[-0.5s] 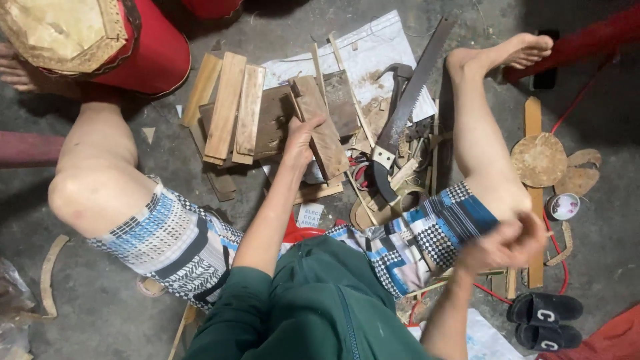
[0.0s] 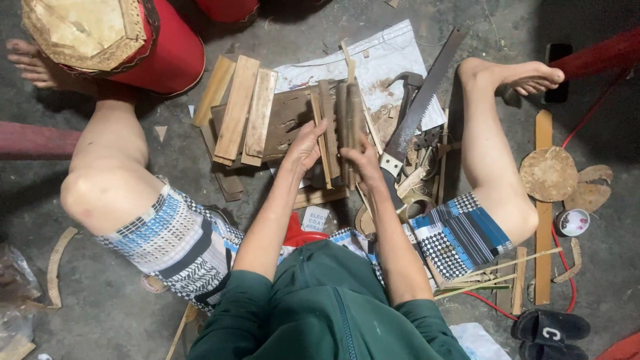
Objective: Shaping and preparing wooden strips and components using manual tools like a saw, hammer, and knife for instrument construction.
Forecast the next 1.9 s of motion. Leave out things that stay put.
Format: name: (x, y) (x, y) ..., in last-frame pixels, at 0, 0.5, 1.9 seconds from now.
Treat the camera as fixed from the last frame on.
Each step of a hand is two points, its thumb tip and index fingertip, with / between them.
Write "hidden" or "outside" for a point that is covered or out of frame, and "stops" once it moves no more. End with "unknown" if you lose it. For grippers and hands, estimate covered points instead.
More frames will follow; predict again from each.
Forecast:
bundle of dark wooden slats: (349, 132) (346, 131) (370, 145)
small bunch of brown wooden slats: (324, 134) (321, 129) (252, 105)
left hand: (328, 120)/(320, 119) (326, 125)/(323, 116) (254, 99)/(248, 91)
right hand: (340, 151)/(352, 131) (348, 145)/(349, 138) (367, 160)/(374, 151)

